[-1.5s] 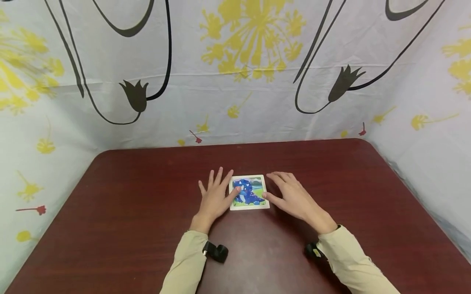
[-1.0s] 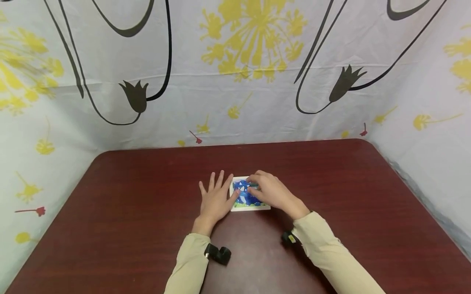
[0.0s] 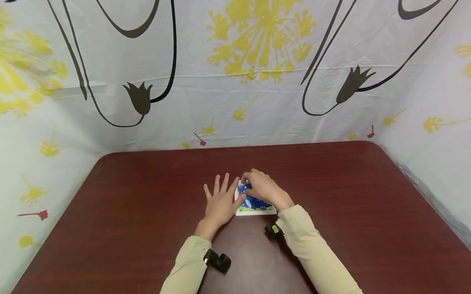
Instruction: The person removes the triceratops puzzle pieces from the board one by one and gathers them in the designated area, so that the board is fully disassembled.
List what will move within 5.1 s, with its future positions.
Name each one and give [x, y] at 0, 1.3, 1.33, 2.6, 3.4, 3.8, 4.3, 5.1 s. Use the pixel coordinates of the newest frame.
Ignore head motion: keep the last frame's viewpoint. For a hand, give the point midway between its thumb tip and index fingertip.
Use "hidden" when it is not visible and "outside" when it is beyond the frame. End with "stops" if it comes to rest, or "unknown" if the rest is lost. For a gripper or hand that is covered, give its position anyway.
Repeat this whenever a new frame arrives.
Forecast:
blue and lilac corner puzzle piece: [244, 187] [243, 188] [243, 188] [244, 187] [279, 180] stops
right hand: [247, 188] [247, 188] [247, 188] [248, 187] [286, 181] [283, 183] [282, 183] [281, 177]

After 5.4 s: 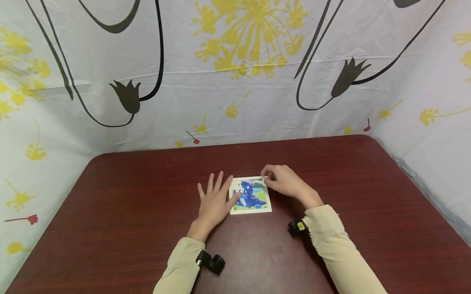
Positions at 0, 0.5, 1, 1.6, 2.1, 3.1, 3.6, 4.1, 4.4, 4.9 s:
right hand: [267, 179] [246, 190] stops

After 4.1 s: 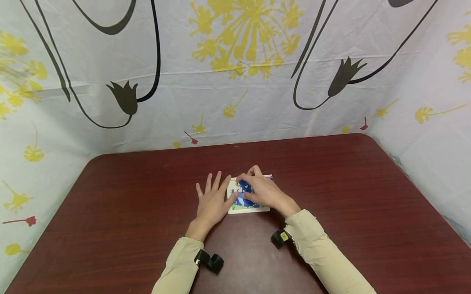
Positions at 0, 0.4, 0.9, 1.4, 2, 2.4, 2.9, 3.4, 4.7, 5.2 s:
blue edge puzzle piece: [245, 185] [245, 185] [246, 185] [245, 185] [245, 185] [245, 185] [250, 179] [284, 175] [282, 178] [282, 178]
right hand: [243, 189] [243, 189] [243, 187] [245, 187] [250, 188] [251, 186] [257, 181] [292, 176] [290, 179] [288, 177]

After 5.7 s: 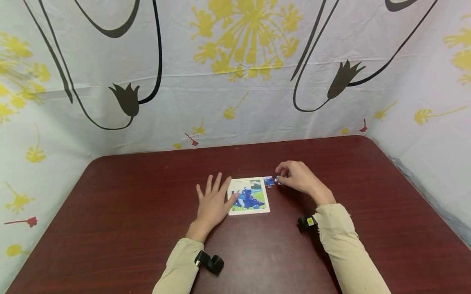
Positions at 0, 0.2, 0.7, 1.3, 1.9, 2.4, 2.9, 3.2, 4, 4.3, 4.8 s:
gray-green and white corner puzzle piece: [256, 185] [256, 185] [256, 185] [256, 185] [256, 185] [256, 185] [255, 185] [255, 184] [256, 183] [258, 181] [288, 172]
right hand: [282, 177] [275, 179] [266, 184] [263, 184] [262, 184] [260, 184] [257, 188] [258, 188] [259, 184] [262, 180] [293, 172]

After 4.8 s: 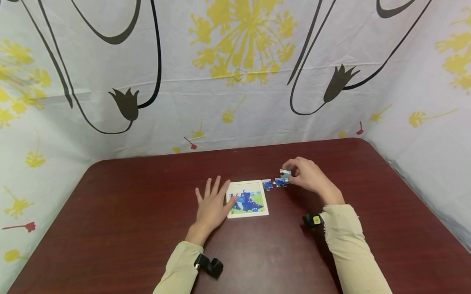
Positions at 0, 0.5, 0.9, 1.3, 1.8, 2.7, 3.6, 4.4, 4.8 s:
gray-green and white corner puzzle piece: [286, 174] [294, 178] stops
right hand: [290, 174] [300, 178] [300, 180] [300, 179] [300, 177] [266, 185] [241, 199] stops

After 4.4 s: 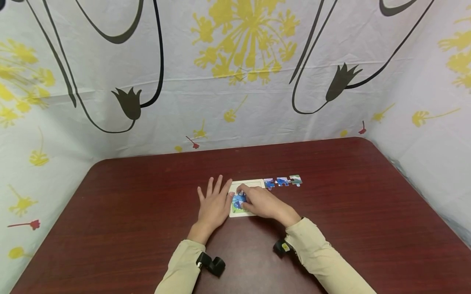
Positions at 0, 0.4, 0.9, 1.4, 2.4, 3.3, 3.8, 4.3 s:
light blue edge puzzle piece: [238, 198] [239, 198] [240, 197] [239, 196] [239, 196] [246, 187] [267, 180] [284, 181]
right hand: [242, 198] [243, 198] [244, 198] [244, 198] [245, 195] [252, 186] [276, 177] [295, 178]

